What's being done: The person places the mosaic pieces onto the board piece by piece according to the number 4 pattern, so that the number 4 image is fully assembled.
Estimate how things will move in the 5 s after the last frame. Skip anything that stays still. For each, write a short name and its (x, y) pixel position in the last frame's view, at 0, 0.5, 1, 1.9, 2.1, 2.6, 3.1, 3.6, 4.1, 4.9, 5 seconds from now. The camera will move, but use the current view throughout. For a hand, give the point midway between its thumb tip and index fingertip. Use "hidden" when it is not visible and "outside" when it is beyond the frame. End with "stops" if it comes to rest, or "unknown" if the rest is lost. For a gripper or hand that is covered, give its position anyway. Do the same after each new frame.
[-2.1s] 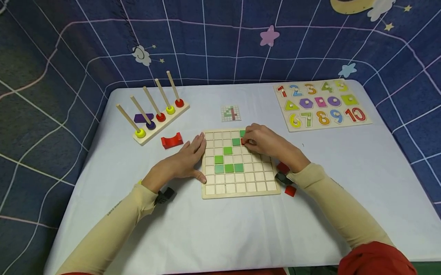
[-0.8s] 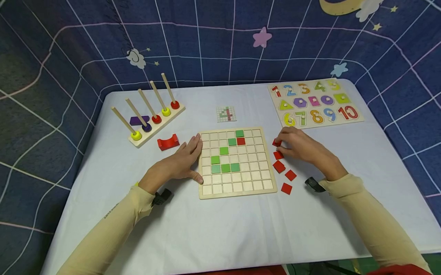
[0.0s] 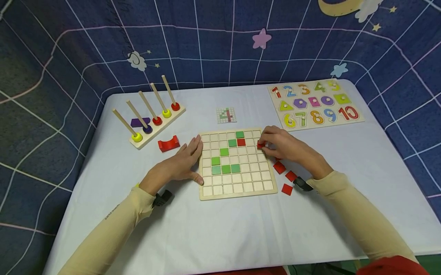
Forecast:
red square mosaic tile: (261, 146) (243, 150) stops
red square mosaic tile: (278, 166) (278, 166) (278, 166) hidden hidden (279, 166) (276, 166) (259, 162) (244, 158) stops
right hand: (256, 148) (239, 154) (239, 154) (255, 160) (265, 166) (277, 172) (273, 170) (255, 164) (239, 161) stops

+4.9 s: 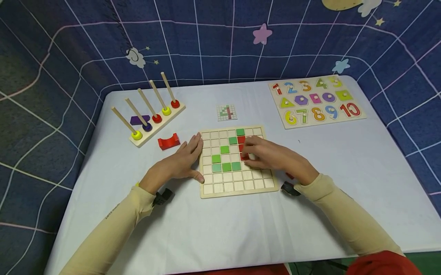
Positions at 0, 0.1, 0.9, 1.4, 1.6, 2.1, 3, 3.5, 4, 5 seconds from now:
red square mosaic tile: hidden hidden (280, 164) (282, 163) (280, 162) (254, 163) (245, 165) stops
right hand: (241, 161) (242, 162) (273, 169) (276, 169) (273, 168) (249, 167) (242, 170) (240, 170) (260, 162) (273, 157)

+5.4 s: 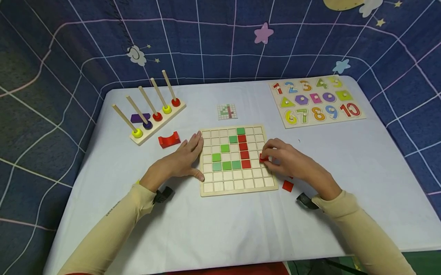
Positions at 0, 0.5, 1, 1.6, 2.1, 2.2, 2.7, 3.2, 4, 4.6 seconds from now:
red square mosaic tile: (264, 158) (248, 174) stops
red square mosaic tile: (287, 186) hidden hidden hidden hidden hidden (288, 186) (288, 185) (252, 182) (248, 184)
right hand: (260, 163) (246, 175) (243, 176) (244, 176) (257, 178) (260, 179) (282, 190) (281, 190) (247, 186) (243, 187)

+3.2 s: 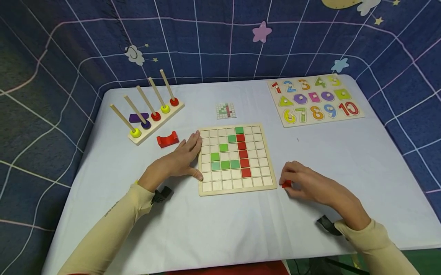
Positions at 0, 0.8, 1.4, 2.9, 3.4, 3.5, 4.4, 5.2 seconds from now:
red square mosaic tile: (287, 184) (250, 182) stops
red square mosaic tile: (292, 171) (292, 171) (292, 171) (294, 174) (296, 175) (294, 174) (263, 160) hidden
right hand: (279, 189) (245, 186) (242, 187) (283, 181) (287, 180) (286, 180) (256, 166) unknown

